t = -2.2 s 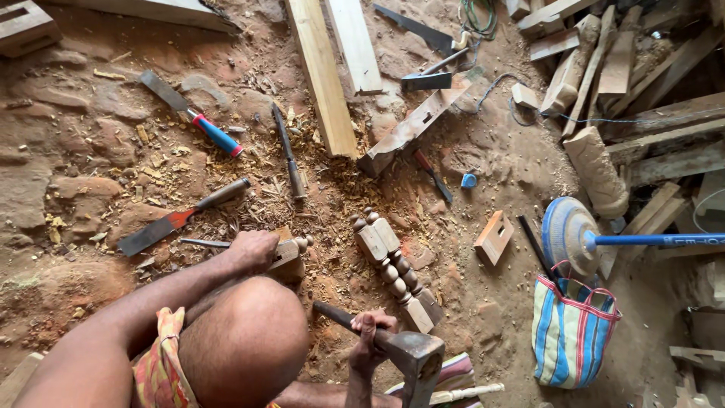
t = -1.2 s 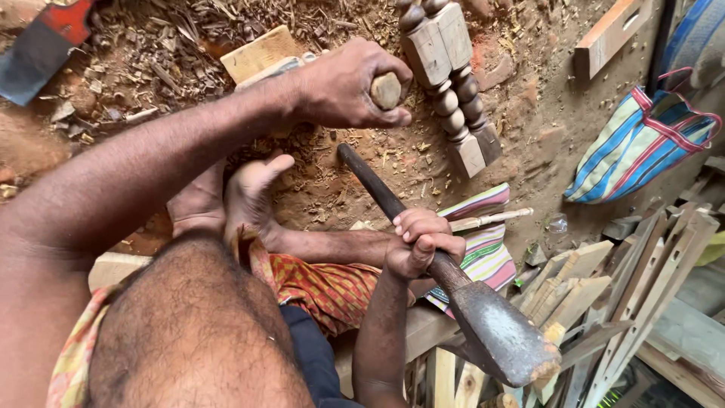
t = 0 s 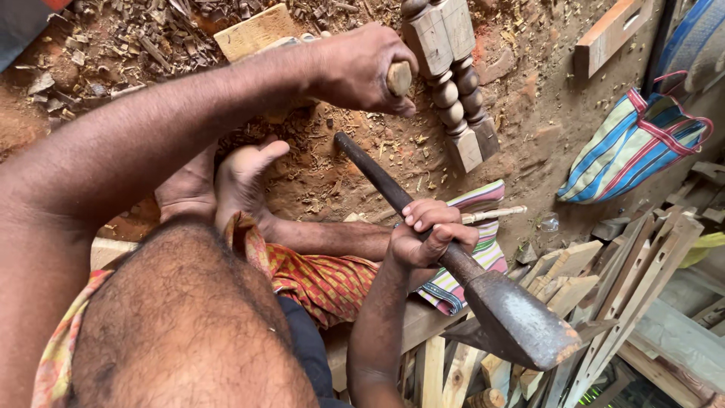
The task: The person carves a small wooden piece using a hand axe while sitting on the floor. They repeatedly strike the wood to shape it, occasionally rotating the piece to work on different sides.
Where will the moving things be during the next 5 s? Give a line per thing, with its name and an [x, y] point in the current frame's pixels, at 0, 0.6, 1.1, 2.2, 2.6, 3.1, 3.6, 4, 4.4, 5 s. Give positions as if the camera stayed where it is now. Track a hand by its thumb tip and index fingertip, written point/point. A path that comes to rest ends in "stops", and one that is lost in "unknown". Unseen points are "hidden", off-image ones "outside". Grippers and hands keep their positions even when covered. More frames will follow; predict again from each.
hand adze with dark handle: [485, 288] [578, 187] [673, 291] [395, 133] [476, 187] [478, 209] [470, 234] [466, 273] [491, 268] [492, 266]
chisel with round wooden handle: [395, 79] [387, 83] [392, 82] [323, 104] [293, 122] [288, 129] [313, 90] [335, 56] [384, 63] [370, 19]
left hand: [412, 105]/[400, 85] [394, 109]/[388, 95] [391, 110]/[388, 100] [345, 125]/[343, 97] [332, 129]/[315, 117] [351, 111]/[326, 108] [372, 53]/[362, 51] [360, 104]/[329, 76] [402, 93]/[379, 72] [406, 42]/[369, 48]
right hand: [447, 237]/[443, 228] [480, 165]/[522, 164] outside [356, 173]/[372, 181] [426, 153]/[440, 156] [435, 170]/[442, 171] [423, 185]/[430, 186] [431, 228]/[434, 223] [455, 227]/[453, 221] [456, 223]/[453, 220]

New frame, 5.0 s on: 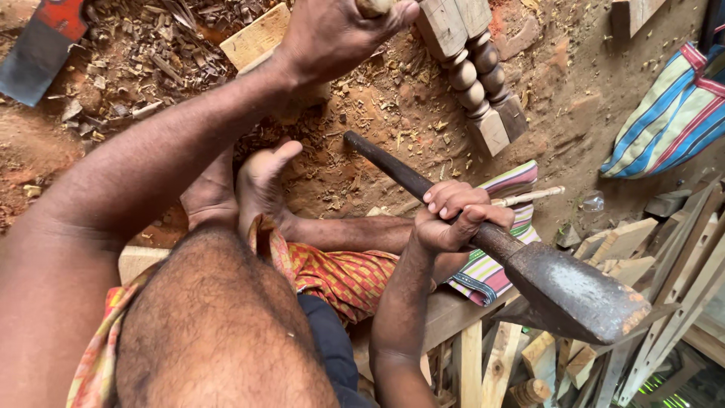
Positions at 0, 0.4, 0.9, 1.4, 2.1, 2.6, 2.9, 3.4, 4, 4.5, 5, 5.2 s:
hand adze with dark handle: [521, 258] [529, 253] [530, 248] [412, 117] [429, 112] [410, 88] [530, 184] [515, 213] [511, 239] [497, 257] [518, 263] [521, 262]
chisel with round wooden handle: [372, 6] [371, 7] [386, 50] [364, 78] [377, 74] [368, 73] [320, 124] [399, 51] [365, 73] [310, 49] [390, 49] [394, 43]
left hand: [412, 25]/[374, 37] [405, 38]/[377, 33] [403, 83]/[389, 60] [375, 95]/[386, 84] [378, 93]/[385, 77] [366, 95]/[378, 80] [356, 125]/[342, 117] [400, 61]/[378, 59] [399, 57]/[385, 71] [353, 67]/[325, 58] [413, 80]/[382, 60] [416, 75]/[390, 62]
right hand: [479, 215]/[475, 212] [484, 210]/[479, 206] [495, 218]/[500, 203] [383, 160]/[414, 142] [391, 160]/[406, 169] [378, 139]/[398, 136] [426, 171]/[451, 168] [474, 176]/[474, 174] [467, 190]/[470, 186] [459, 210]/[463, 205] [476, 212]/[473, 209] [478, 211]/[475, 208]

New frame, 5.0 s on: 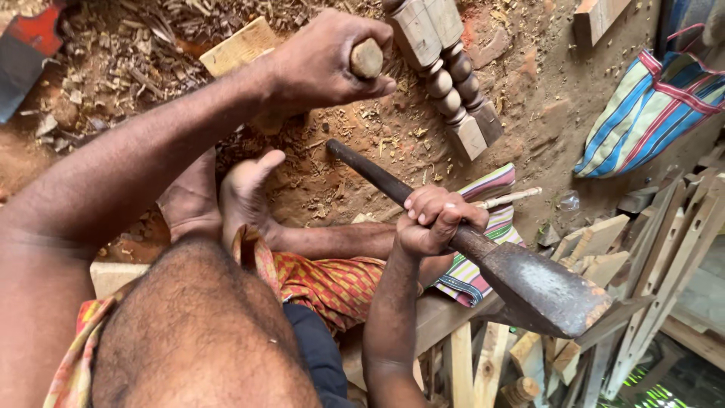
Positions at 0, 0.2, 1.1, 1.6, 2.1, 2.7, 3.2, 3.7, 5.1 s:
hand adze with dark handle: [496, 261] [499, 260] [659, 262] [596, 223] [396, 119] [371, 120] [462, 168] [479, 208] [499, 265]
chisel with round wooden handle: [365, 60] [369, 55] [371, 70] [358, 85] [325, 104] [327, 100] [270, 131] hidden [368, 59]
left hand: [389, 89]/[358, 71] [391, 85]/[366, 73] [382, 94]/[368, 82] [370, 117]/[363, 102] [340, 134]/[334, 127] [340, 136]/[344, 119] [336, 112]/[316, 108] [382, 30]/[373, 32] [390, 90]/[373, 67]
right hand: [455, 214]/[452, 211] [456, 212]/[454, 209] [567, 189]/[605, 189] [483, 218]/[503, 208] [371, 172]/[391, 158] [339, 159]/[357, 166] [413, 148]/[429, 141] [427, 182]/[440, 174] [455, 225]/[453, 217]

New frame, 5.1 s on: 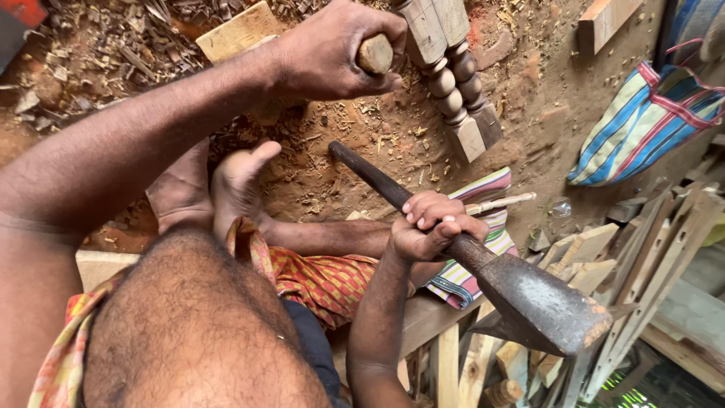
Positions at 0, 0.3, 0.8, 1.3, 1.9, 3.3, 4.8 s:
hand adze with dark handle: [496, 273] [497, 270] [492, 275] [552, 156] [712, 273] [465, 179] [476, 255]
chisel with round wooden handle: [374, 56] [380, 56] [387, 42] [381, 67] [387, 66] hidden [292, 63]
left hand: [394, 89]/[378, 64] [401, 89]/[400, 66] [401, 72]/[400, 46] [383, 86]/[387, 68] [386, 95]/[399, 72] [345, 98]/[336, 93] [342, 87]/[312, 61]
right hand: [454, 231]/[451, 222] [456, 229]/[452, 221] [446, 231]/[447, 220] [437, 148]/[478, 128] [621, 187]/[642, 182] [418, 146]/[440, 152] [434, 212]/[445, 213]

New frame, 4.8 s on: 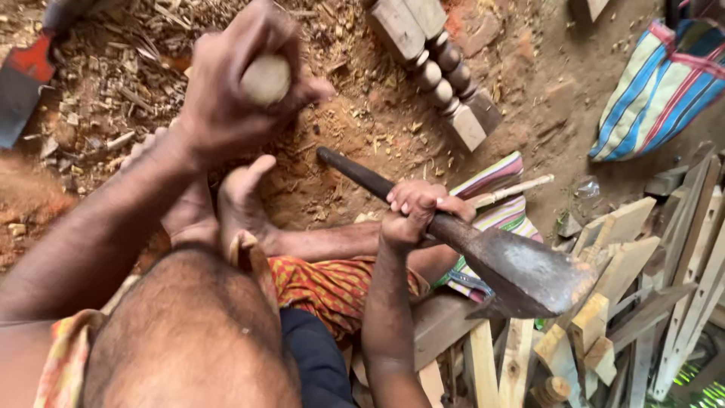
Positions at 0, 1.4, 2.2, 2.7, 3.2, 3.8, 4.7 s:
hand adze with dark handle: [476, 244] [489, 233] [427, 142] [378, 99] [685, 224] [492, 122] [470, 168]
chisel with round wooden handle: [265, 80] [349, 58] [326, 99] [331, 81] [342, 83] hidden hidden
left hand: [315, 96]/[284, 75] [381, 87]/[352, 60] [342, 123]/[338, 108] [348, 99]/[348, 90] [352, 106]/[356, 88] [368, 89]/[350, 94] [387, 24]/[379, 26]
right hand: [427, 206]/[440, 205] [437, 197]/[448, 193] [388, 184]/[407, 178] [369, 159]/[382, 148] [497, 135]/[514, 135] [424, 102]/[442, 104] [423, 137]/[424, 137]

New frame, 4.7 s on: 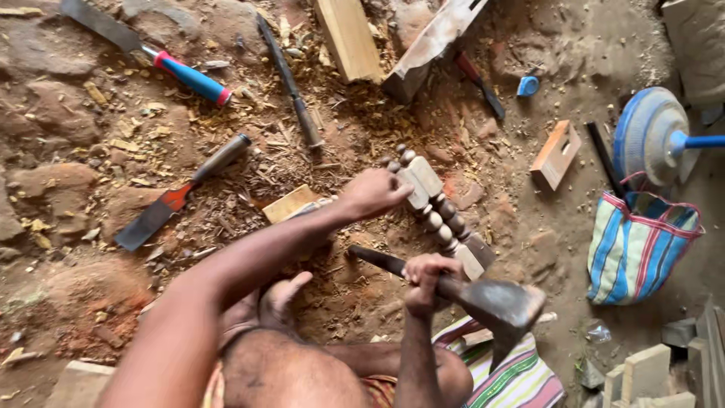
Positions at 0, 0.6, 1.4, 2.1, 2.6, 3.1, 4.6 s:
hand adze with dark handle: [470, 295] [466, 348] [489, 356] [488, 360] [478, 346] [453, 241] [383, 239]
chisel with round wooden handle: hidden [336, 224] [378, 200] [380, 182] [386, 203] [378, 215] hidden
left hand: [403, 193]/[397, 193] [362, 236]/[341, 233] [398, 218]/[389, 206] [401, 202]/[386, 199] [399, 222]/[393, 209] [384, 232]/[386, 221] [378, 240]/[379, 232]
right hand: [431, 269]/[432, 269] [429, 299]/[430, 300] [453, 309]/[448, 308] [452, 312]/[446, 311] [441, 303]/[441, 298] [434, 265]/[444, 248] [363, 281]/[382, 270]

